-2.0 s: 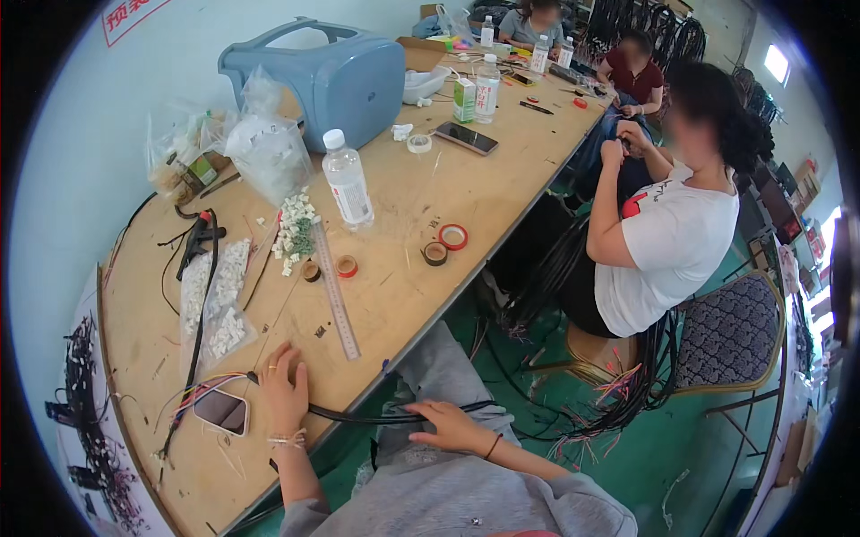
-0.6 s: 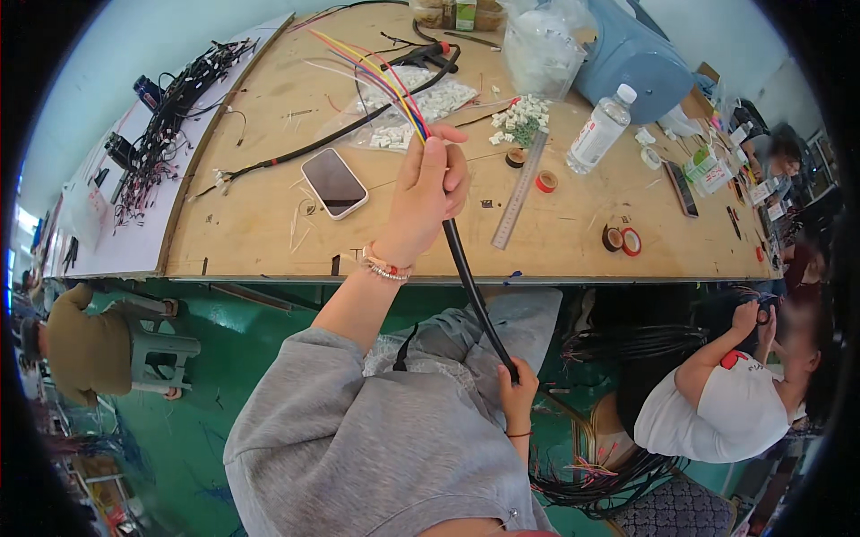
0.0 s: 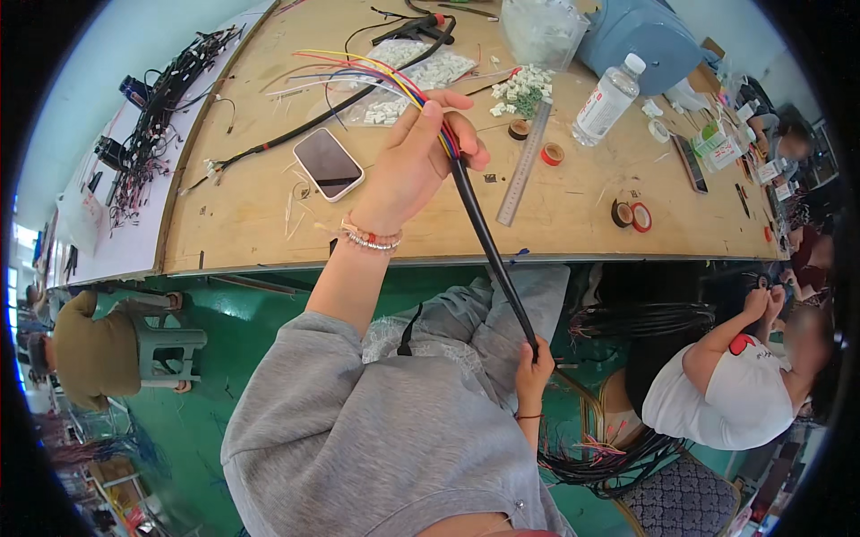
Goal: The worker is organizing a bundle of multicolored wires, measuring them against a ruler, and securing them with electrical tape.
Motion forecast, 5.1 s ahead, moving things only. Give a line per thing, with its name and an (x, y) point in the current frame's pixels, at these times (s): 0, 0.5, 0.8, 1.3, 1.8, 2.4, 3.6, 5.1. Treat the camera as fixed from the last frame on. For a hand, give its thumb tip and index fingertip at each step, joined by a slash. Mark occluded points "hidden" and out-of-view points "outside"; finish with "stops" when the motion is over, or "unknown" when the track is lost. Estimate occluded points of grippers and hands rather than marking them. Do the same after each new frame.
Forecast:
black-sleeved bundle of multicolored wires: (464, 181) (591, 292) (644, 315) (667, 386) (608, 258) (607, 347) (630, 401) (622, 388)
left hand: (426, 100)/(467, 106) (617, 258)/(626, 274) (669, 254)/(686, 267) (712, 278)/(723, 311) (596, 265)/(602, 290) (593, 370)/(590, 384) (635, 387)/(640, 384) (632, 373)/(640, 367)
right hand: (521, 344)/(527, 339) (554, 320)/(570, 302) (618, 338)/(647, 324) (645, 443)/(669, 444) (620, 337)/(625, 317) (612, 349)/(620, 337) (676, 401)/(679, 388) (656, 371)/(660, 370)

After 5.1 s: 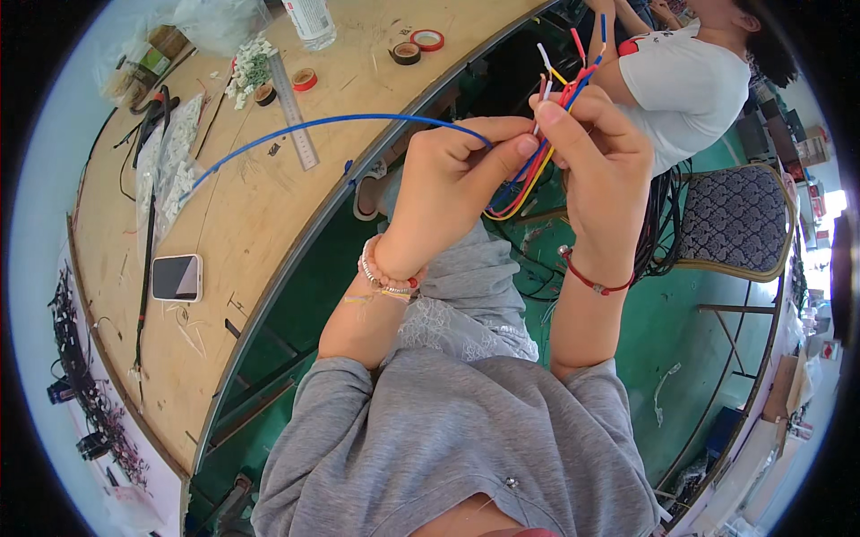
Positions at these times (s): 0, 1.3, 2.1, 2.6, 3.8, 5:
black-sleeved bundle of multicolored wires: (533, 168) (525, 173) (525, 177) (527, 176) (509, 166) (525, 165)
left hand: (526, 144)/(531, 132) (523, 143)/(529, 131) (522, 133)/(525, 126) (523, 137)/(528, 129) (502, 115)/(512, 109) (530, 143)/(535, 132)
right hand: (541, 113)/(545, 109) (544, 114)/(549, 115) (534, 123)/(546, 125) (537, 123)/(545, 125) (611, 126)/(594, 106) (551, 103)/(540, 88)

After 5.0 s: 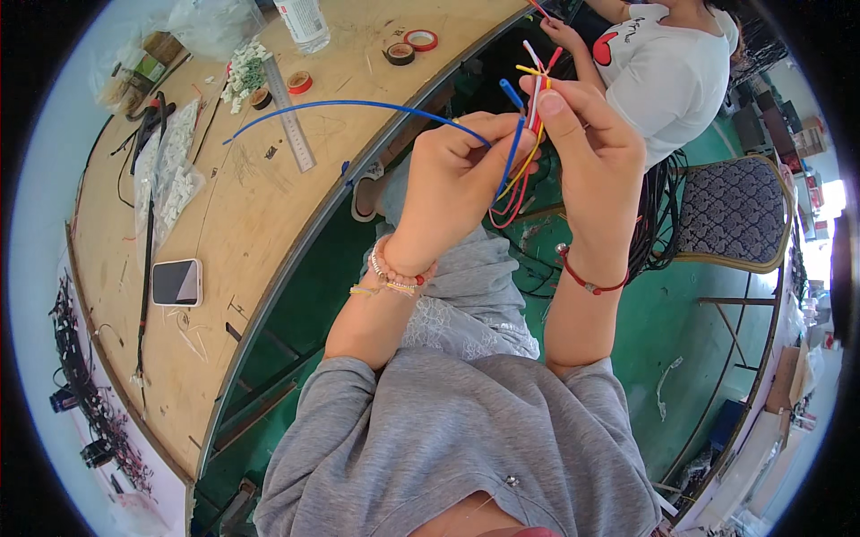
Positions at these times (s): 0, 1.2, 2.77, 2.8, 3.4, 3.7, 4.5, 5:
black-sleeved bundle of multicolored wires: (521, 161) (481, 122) (494, 87) (495, 87) (491, 95) (455, 105) (439, 93) (521, 147)
left hand: (526, 139)/(531, 129) (476, 92)/(492, 95) (494, 78)/(507, 84) (494, 79)/(507, 85) (488, 80)/(503, 87) (448, 92)/(465, 98) (416, 75)/(443, 77) (520, 132)/(534, 144)
right hand: (546, 99)/(535, 84) (415, 322)/(390, 315) (505, 99)/(508, 96) (506, 100)/(509, 96) (546, 90)/(548, 81) (589, 20)/(589, 12) (518, 95)/(489, 95) (571, 268)/(544, 300)

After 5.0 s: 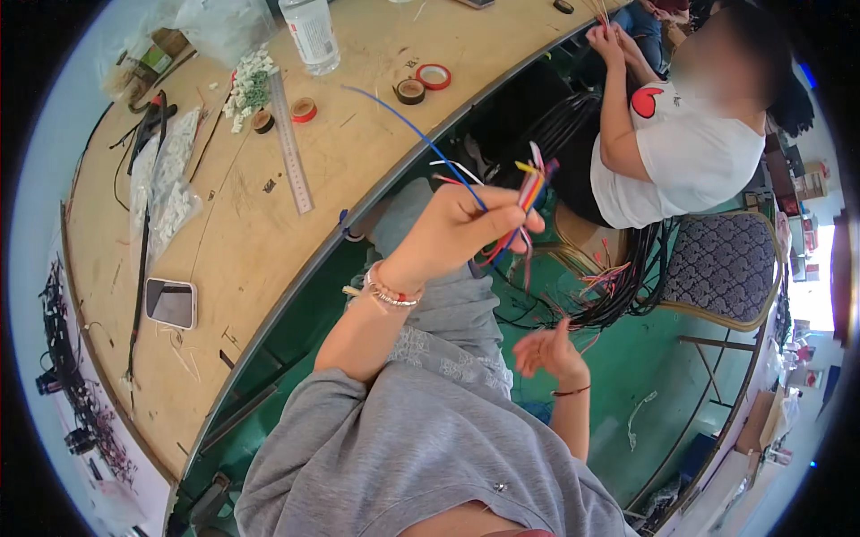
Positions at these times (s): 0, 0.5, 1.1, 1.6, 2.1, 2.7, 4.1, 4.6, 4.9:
black-sleeved bundle of multicolored wires: (517, 228) (535, 336) (536, 341) (549, 229) (560, 228) (556, 223) (564, 230) stops
left hand: (519, 215)/(530, 224) (520, 345)/(532, 342) (526, 346)/(530, 349) (546, 233)/(551, 227) (551, 239)/(566, 231) (547, 236)/(560, 234) (558, 238)/(571, 232) (560, 240)/(571, 230) (562, 244)/(573, 230)
right hand: (550, 324)/(521, 350) (532, 275)/(505, 270) (536, 268)/(523, 268) (594, 216)/(594, 199) (580, 217)/(587, 196) (576, 220)/(581, 197) (587, 213)/(551, 197) (589, 212)/(552, 192) (581, 214)/(551, 197)

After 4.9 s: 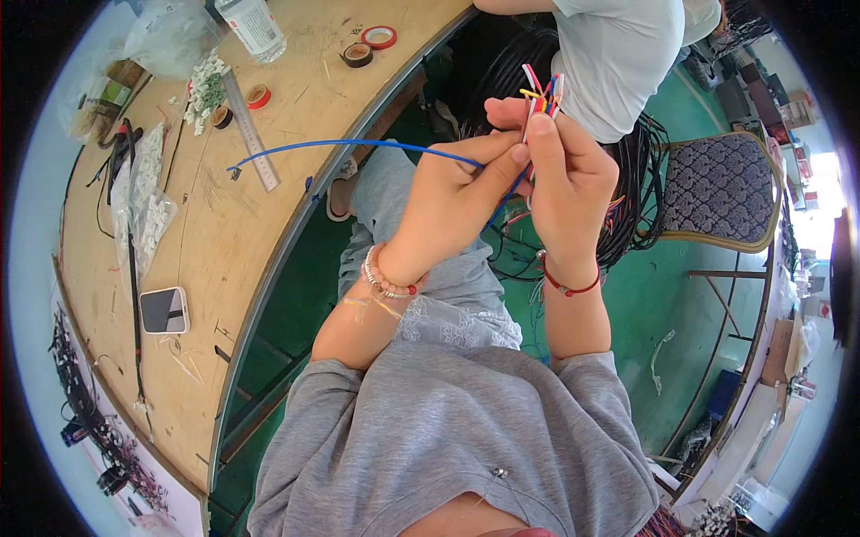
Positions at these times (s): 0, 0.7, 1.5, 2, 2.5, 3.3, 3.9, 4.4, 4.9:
black-sleeved bundle of multicolored wires: (528, 138) (534, 137) (551, 115) (532, 137) (494, 121) (490, 104) (457, 118) (482, 112) (462, 110)
left hand: (529, 154)/(541, 141) (530, 149)/(539, 138) (533, 97)/(535, 89) (546, 101)/(559, 117) (519, 18)/(534, 39) (459, 15)/(497, 33) (432, 39)/(459, 51) (482, 119)/(501, 144) (472, 133)/(479, 166)
right hand: (542, 117)/(508, 109) (546, 113)/(507, 111) (567, 67)/(534, 58) (550, 67)/(520, 76) (489, 103)/(482, 42) (497, 141)/(475, 149) (476, 170)/(459, 179) (513, 101)/(482, 85) (461, 111)/(435, 115)

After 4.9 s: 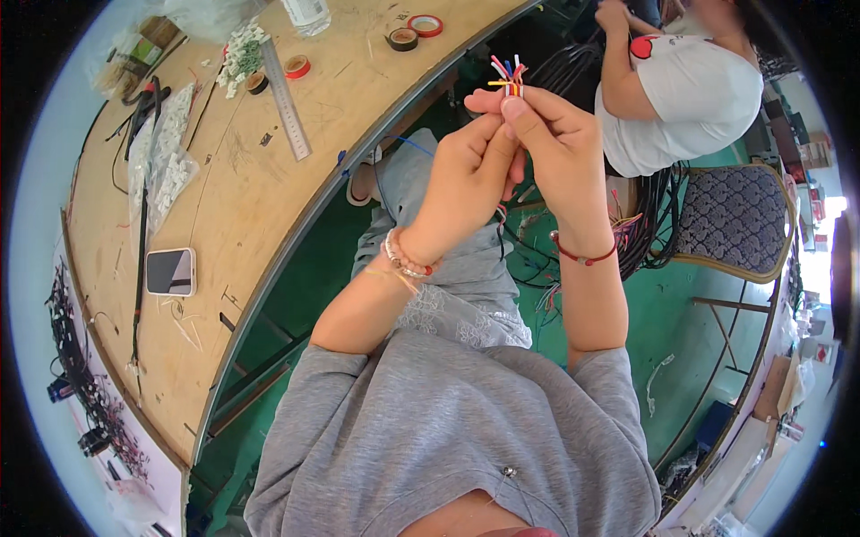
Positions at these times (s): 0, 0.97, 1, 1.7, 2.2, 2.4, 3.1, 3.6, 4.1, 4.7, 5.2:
black-sleeved bundle of multicolored wires: (511, 101) (325, 205) (327, 204) (337, 208) (357, 181) (377, 174) (370, 165) (368, 166) (361, 176) (338, 196) (334, 184)
steel ruler: (285, 101) (285, 101) (285, 101) (313, 106) (330, 102) (323, 111) (333, 115) (333, 116) (332, 110) (284, 121) (273, 124)
left hand: (517, 124)/(519, 158) (298, 181)/(328, 181) (301, 179)/(330, 178) (304, 173)/(329, 172) (314, 141)/(343, 139) (324, 130)/(356, 122) (309, 125)/(342, 115) (311, 125)/(341, 116) (305, 132)/(333, 126) (280, 174)/(300, 163) (297, 170)/(324, 163)
right hand: (511, 101)/(484, 101) (375, 140)/(398, 99) (383, 140)/(408, 102) (408, 140)/(406, 137) (431, 181)/(429, 171) (430, 184)/(428, 174) (444, 194)/(446, 183) (446, 194)/(447, 185) (456, 168)/(452, 161) (378, 110)/(376, 109) (350, 207)/(339, 176)

